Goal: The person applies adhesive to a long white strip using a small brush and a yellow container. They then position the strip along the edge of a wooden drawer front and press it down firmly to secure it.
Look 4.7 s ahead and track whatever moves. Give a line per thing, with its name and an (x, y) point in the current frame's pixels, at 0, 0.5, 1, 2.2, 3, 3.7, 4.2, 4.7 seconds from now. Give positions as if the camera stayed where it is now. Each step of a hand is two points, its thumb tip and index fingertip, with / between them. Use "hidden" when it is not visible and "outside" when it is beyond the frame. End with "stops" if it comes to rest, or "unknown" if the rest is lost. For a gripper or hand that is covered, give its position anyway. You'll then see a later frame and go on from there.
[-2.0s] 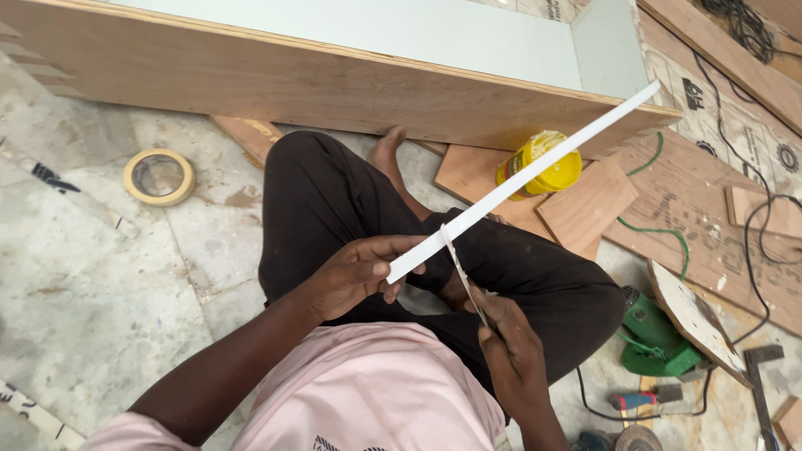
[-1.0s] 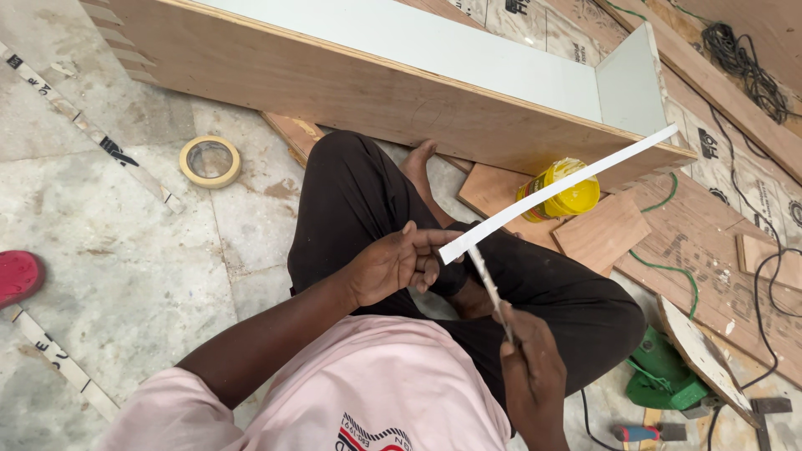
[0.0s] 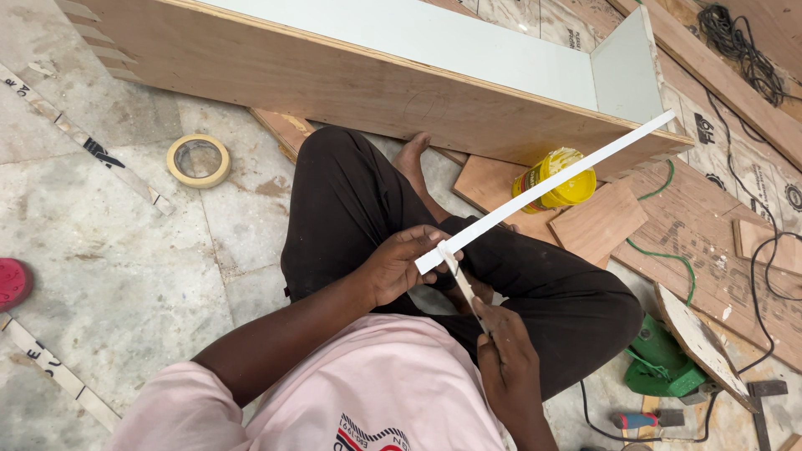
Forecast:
short flat glue applicator strip: (465, 288) (477, 281) (455, 304) (470, 290) (439, 310) (452, 310) (463, 316) (443, 314)
right hand: (485, 337)/(478, 300) (491, 334)/(489, 298) (472, 355)/(468, 319) (488, 337)/(481, 301) (466, 355)/(453, 321) (477, 360)/(466, 326) (496, 368)/(484, 336) (479, 364)/(458, 327)

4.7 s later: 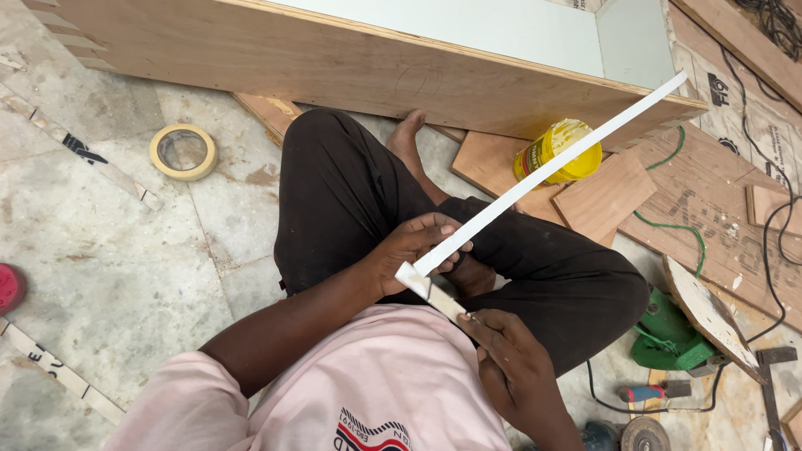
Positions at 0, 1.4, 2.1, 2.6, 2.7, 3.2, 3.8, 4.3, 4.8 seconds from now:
short flat glue applicator strip: (446, 304) (448, 315) (471, 286) (431, 296) (452, 289) (444, 285) (462, 302) (463, 308) (490, 282)
right hand: (485, 354)/(462, 317) (482, 355)/(466, 329) (467, 316)/(462, 291) (440, 336)/(436, 304) (452, 325)/(455, 295) (456, 322)/(455, 295) (492, 340)/(480, 315) (498, 338)/(485, 316) (525, 322)/(510, 295)

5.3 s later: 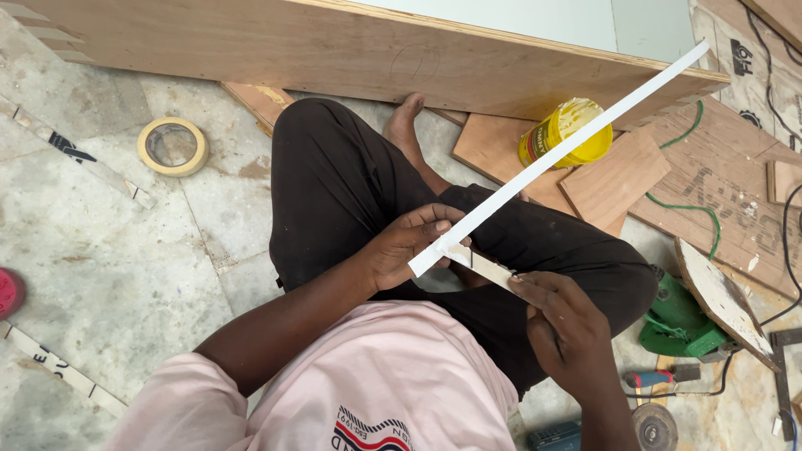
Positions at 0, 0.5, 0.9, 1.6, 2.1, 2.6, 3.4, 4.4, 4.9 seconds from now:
short flat glue applicator strip: (490, 269) (479, 275) (523, 257) (542, 241) (509, 257) (518, 246) (555, 237) (563, 207) (555, 213)
left hand: (444, 223)/(462, 217) (444, 228)/(464, 220) (446, 226)/(466, 218) (433, 230)/(458, 226) (430, 231)/(454, 227) (429, 233)/(454, 228) (429, 240)/(453, 235) stops
right hand: (537, 311)/(517, 279) (525, 317)/(504, 289) (559, 303)/(552, 278) (570, 281)/(563, 259) (533, 292)/(526, 268) (542, 283)/(536, 260) (592, 260)/(574, 241) (586, 245)/(584, 217) (583, 253)/(576, 221)

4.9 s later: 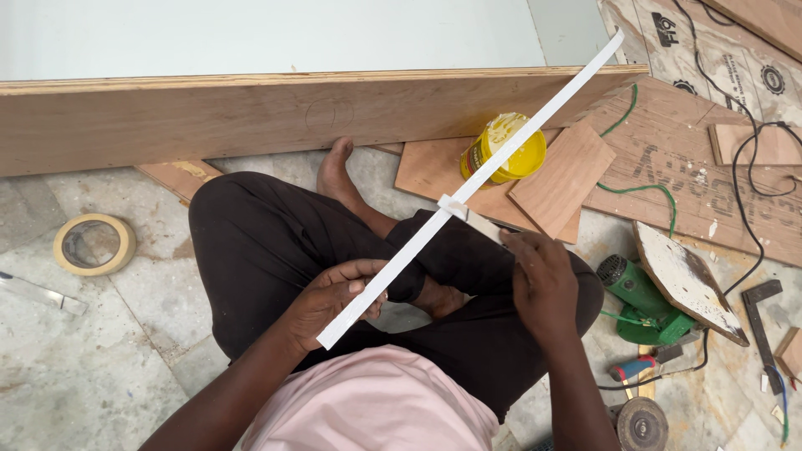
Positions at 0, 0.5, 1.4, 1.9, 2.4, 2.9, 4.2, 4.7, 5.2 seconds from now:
short flat glue applicator strip: (484, 227) (485, 228) (441, 274) (458, 256) (472, 243) (473, 235) (541, 175) (524, 183) (634, 239)
yellow adhesive tub: (505, 149) (505, 149) (505, 149) (505, 149) (505, 149) (505, 149) (505, 149) (518, 163) (642, 210)
left hand: (360, 284)/(388, 268) (359, 283)/(388, 267) (357, 276)/(386, 262) (356, 277)/(387, 261) (356, 279)/(389, 265) (359, 285)/(392, 268) (353, 277)/(385, 266) (340, 280)/(372, 262) (341, 283)/(371, 266)
right hand: (520, 262)/(504, 232) (504, 261)/(500, 235) (473, 299)/(465, 279) (483, 288)/(480, 266) (491, 279)/(486, 256) (477, 279)/(482, 253) (543, 184)/(550, 168) (551, 169)/(545, 170) (666, 241)/(658, 237)

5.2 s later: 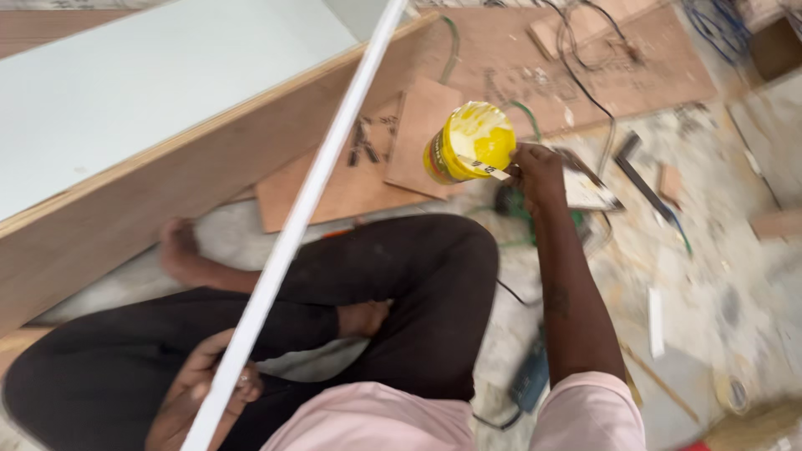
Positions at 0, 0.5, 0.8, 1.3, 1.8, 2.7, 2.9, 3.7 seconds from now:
long white edge strip with printed back: (313, 185) (317, 185) (331, 186) (303, 179) (303, 192) (283, 178) (194, 174) hidden
short flat glue applicator strip: (484, 168) (544, 295) (530, 283) (600, 327) (521, 363) hidden hidden hidden
yellow adhesive tub: (471, 143) (546, 272) (538, 261) (597, 289) (506, 351) (506, 351) hidden hidden
left hand: (200, 381)/(239, 335) (183, 395)/(224, 340) (188, 393)/(229, 342) (174, 402)/(212, 350) (182, 410)/(222, 356) (61, 429)/(123, 367) outside/(7, 339) unknown
right hand: (516, 153)/(510, 151) (571, 295)/(564, 290) (555, 285)/(551, 280) (628, 325)/(622, 314) (620, 315)/(608, 314) (371, 66)/(352, 56) outside unknown

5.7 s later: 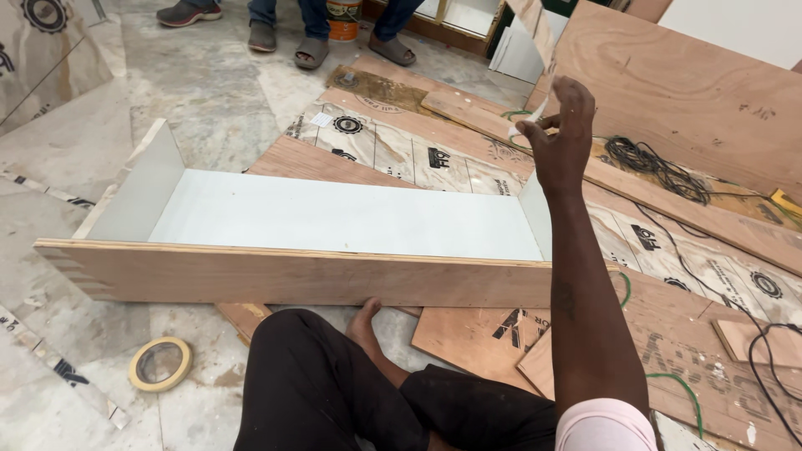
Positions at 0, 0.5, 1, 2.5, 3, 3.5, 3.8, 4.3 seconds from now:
long white edge strip with printed back: (529, 15) (449, 26) (380, 204) (305, 245) (316, 259) (335, 261) (340, 267) (300, 286)
right hand: (523, 124)/(552, 80) (538, 133)/(552, 114) (541, 219)/(545, 207) unknown

